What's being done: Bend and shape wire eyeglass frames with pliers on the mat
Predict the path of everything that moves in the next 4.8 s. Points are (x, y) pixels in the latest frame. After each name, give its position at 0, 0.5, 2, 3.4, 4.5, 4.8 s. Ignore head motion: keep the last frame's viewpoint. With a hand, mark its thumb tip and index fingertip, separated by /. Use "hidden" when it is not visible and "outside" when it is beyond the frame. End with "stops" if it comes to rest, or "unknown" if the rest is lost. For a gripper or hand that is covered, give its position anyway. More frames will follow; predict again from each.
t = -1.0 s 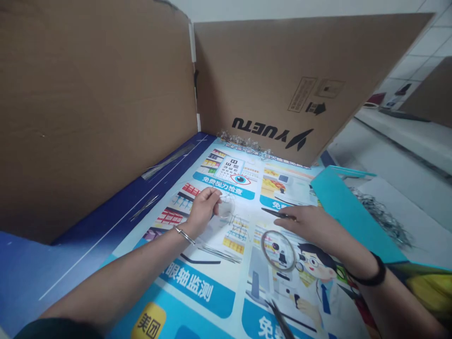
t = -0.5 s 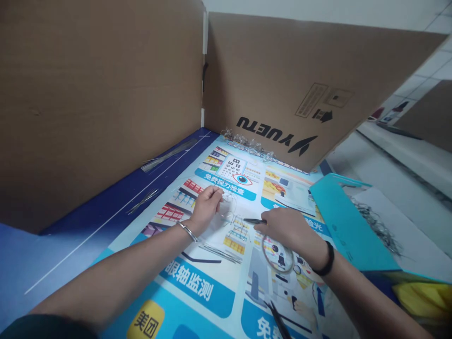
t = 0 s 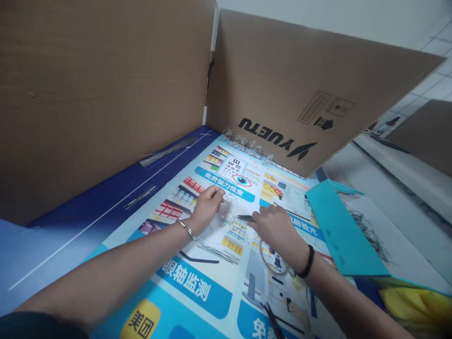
black needle-nose pliers: (250, 218) (258, 214) (255, 206) (257, 207) (261, 219) (265, 212)
thin wire eyeglass frame: (227, 207) (228, 206) (237, 218) (243, 220) (249, 233) (244, 225)
left hand: (224, 191)/(223, 198) (226, 193)/(224, 199) (235, 214)/(231, 217) (242, 216)/(237, 218) (246, 237)/(242, 236) (246, 216)/(238, 221)
right hand: (250, 223)/(259, 224) (259, 220)/(268, 222) (261, 207)/(260, 202) (256, 211)/(264, 211) (262, 220)/(262, 218) (265, 215)/(266, 213)

